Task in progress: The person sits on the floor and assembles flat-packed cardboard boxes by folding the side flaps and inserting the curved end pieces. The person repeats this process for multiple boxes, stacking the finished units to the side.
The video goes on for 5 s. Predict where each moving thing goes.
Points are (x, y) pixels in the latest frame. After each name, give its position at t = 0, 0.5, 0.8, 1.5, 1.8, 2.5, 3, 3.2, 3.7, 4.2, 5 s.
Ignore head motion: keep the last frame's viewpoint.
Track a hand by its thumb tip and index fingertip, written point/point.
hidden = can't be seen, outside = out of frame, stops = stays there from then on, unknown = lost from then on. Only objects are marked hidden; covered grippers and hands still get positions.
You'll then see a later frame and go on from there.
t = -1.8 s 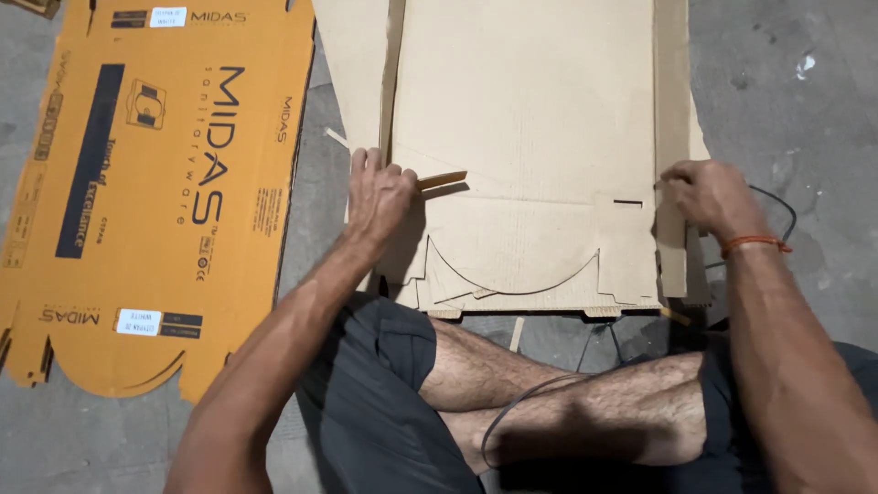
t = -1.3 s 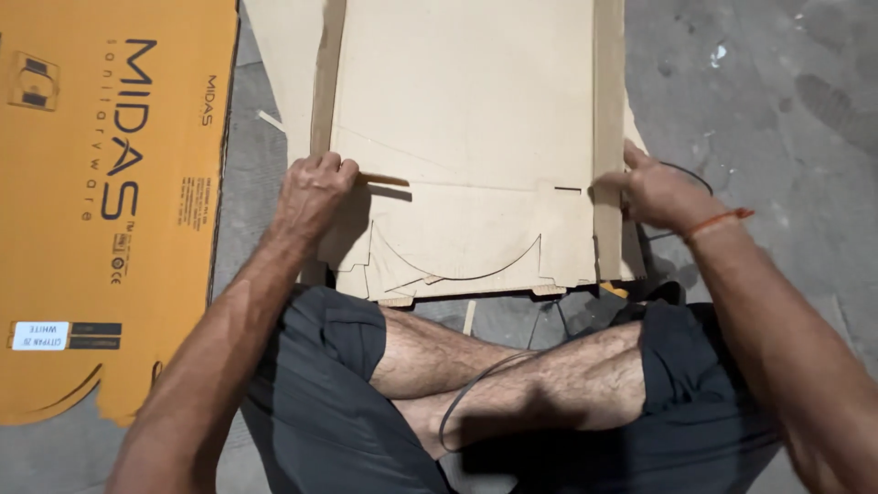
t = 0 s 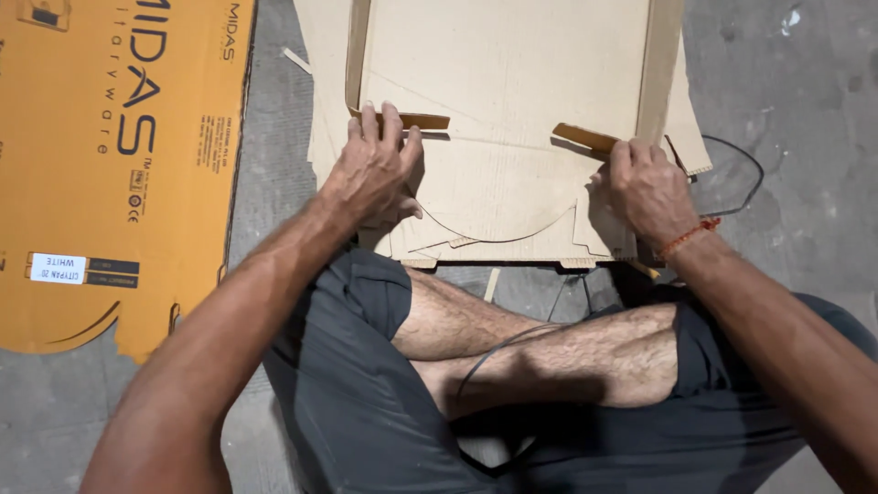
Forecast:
orange cardboard box with curved end flap: (501, 69) (508, 71) (500, 69) (493, 58) (496, 55) (496, 55) (503, 58) (501, 56) (504, 57) (509, 61) (510, 44)
left hand: (419, 210)/(405, 128) (427, 196)/(393, 151) (414, 169)/(398, 156) (403, 125)/(385, 138) (402, 125)/(390, 130) (433, 137)/(398, 136) (432, 134)/(398, 134) (436, 133)/(400, 131) (444, 137)/(404, 137) stops
right hand: (605, 167)/(627, 154) (624, 157)/(628, 158) (635, 145)/(624, 147) (627, 148)/(623, 149) (639, 165)/(632, 150) (582, 173)/(623, 156) (587, 178)/(609, 163) (588, 166)/(609, 130) (609, 164)/(610, 141) (604, 174)/(608, 170) (598, 177)/(596, 165)

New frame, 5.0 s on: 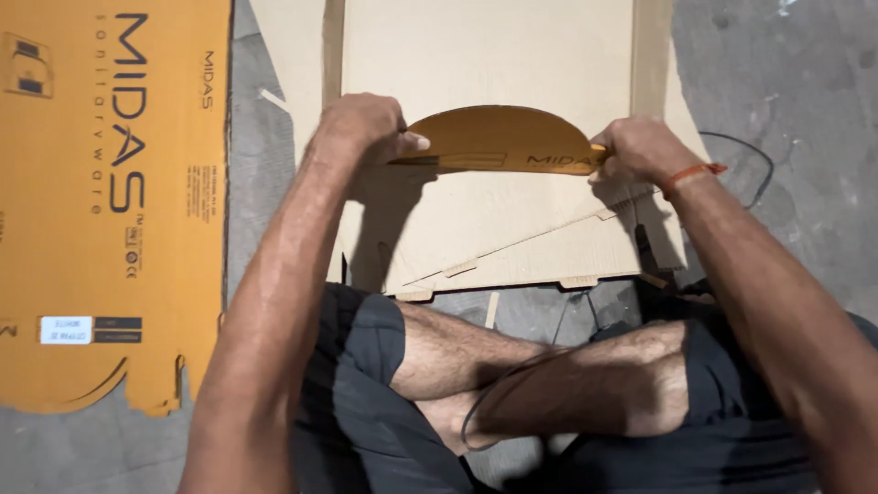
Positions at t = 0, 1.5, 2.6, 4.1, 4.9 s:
left hand: (423, 151)/(391, 154) (367, 130)/(356, 122) (379, 172)/(387, 171) (373, 181)/(383, 158) (368, 160)/(372, 150)

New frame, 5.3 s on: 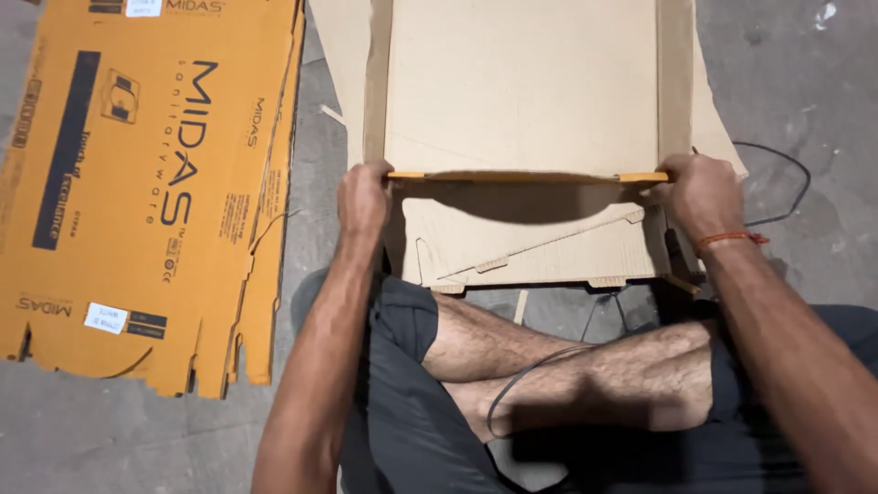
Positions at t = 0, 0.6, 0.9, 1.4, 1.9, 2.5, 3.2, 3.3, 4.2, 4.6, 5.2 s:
orange cardboard box with curved end flap: (521, 69) (529, 66) (523, 49) (533, 36) (540, 27) (485, 73) (482, 90) (503, 83) (559, 88) (560, 86) (554, 81)
left hand: (394, 182)/(394, 169) (411, 188)/(420, 178) (415, 188)/(419, 186) (418, 183)/(427, 183) (424, 185)/(430, 182) (710, 137)/(678, 98) (342, 171)/(352, 162) (417, 212)/(416, 208) (440, 220)/(455, 213) (435, 239)/(455, 225) (525, 135)/(516, 114)
right hand: (650, 192)/(661, 169) (650, 184)/(657, 174) (654, 184)/(656, 184) (635, 205)/(649, 199) (643, 204)/(646, 193) outside (624, 137)/(646, 132) (642, 128)/(677, 109) (625, 287)/(623, 269) (626, 289)/(627, 269) (672, 143)/(685, 123)

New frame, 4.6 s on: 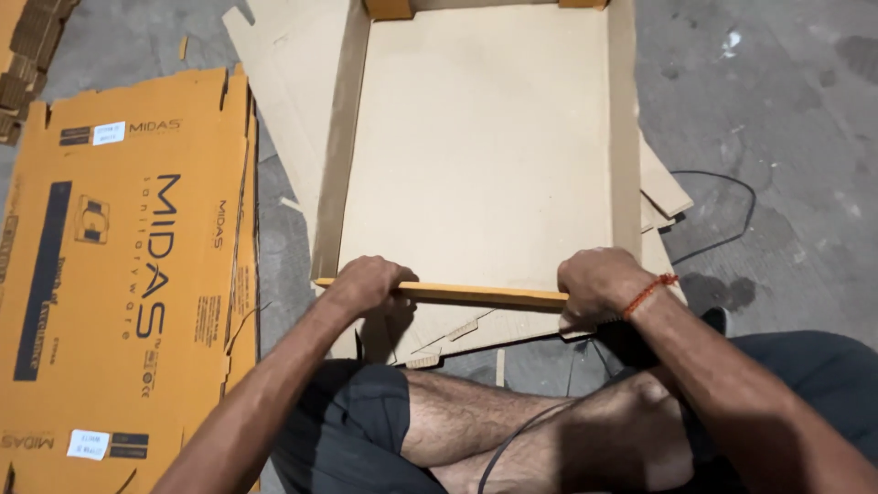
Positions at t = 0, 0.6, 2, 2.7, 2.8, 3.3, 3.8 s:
orange cardboard box with curved end flap: (483, 137) (466, 141) (337, 109) (360, 147) (359, 153) (382, 144) (383, 152)
left hand: (395, 298)/(414, 281) (454, 191)/(443, 172) (357, 201)/(337, 191) (483, 267)/(483, 261) (482, 266)/(484, 261) (506, 246)/(498, 238) (495, 252)/(493, 252)
right hand: (583, 323)/(583, 301) (583, 185)/(594, 163) (478, 128)/(475, 119) (517, 244)/(509, 237) (520, 244)/(514, 237) (520, 239)/(526, 240) (525, 245)/(532, 251)

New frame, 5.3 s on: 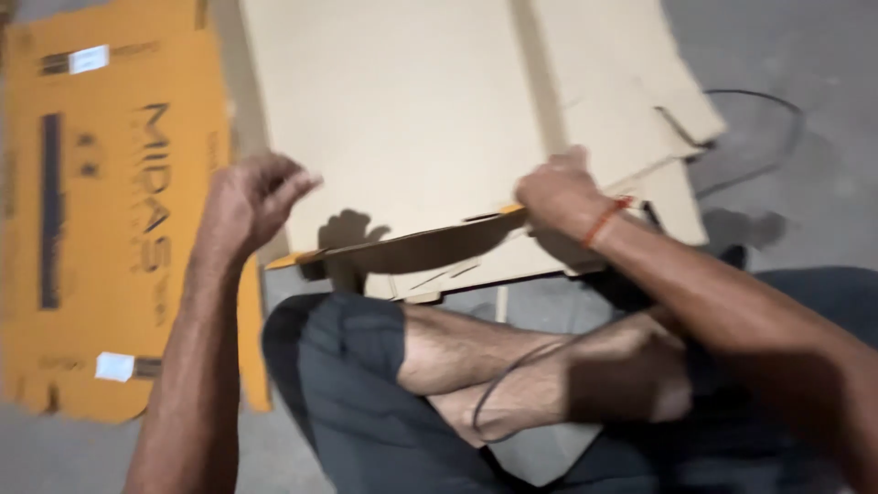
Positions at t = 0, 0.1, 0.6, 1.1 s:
orange cardboard box with curved end flap: (398, 96) (404, 96) (386, 73) (392, 71)
left hand: (325, 185)/(315, 177) (314, 233)/(302, 213) (325, 251)/(328, 249) (324, 245)/(322, 231)
right hand: (535, 218)/(536, 209) (535, 213)/(540, 208) (528, 217)/(527, 204) (533, 203)/(536, 190)

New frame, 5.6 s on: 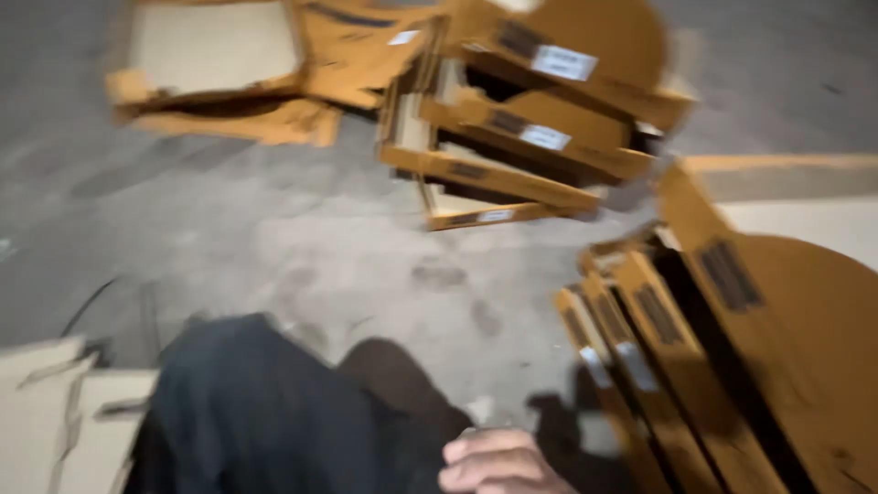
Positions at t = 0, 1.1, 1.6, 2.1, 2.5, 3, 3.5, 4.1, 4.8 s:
flat die-cut cardboard box blank with tabs: (30, 412) (30, 412) (30, 412) outside outside outside outside outside outside

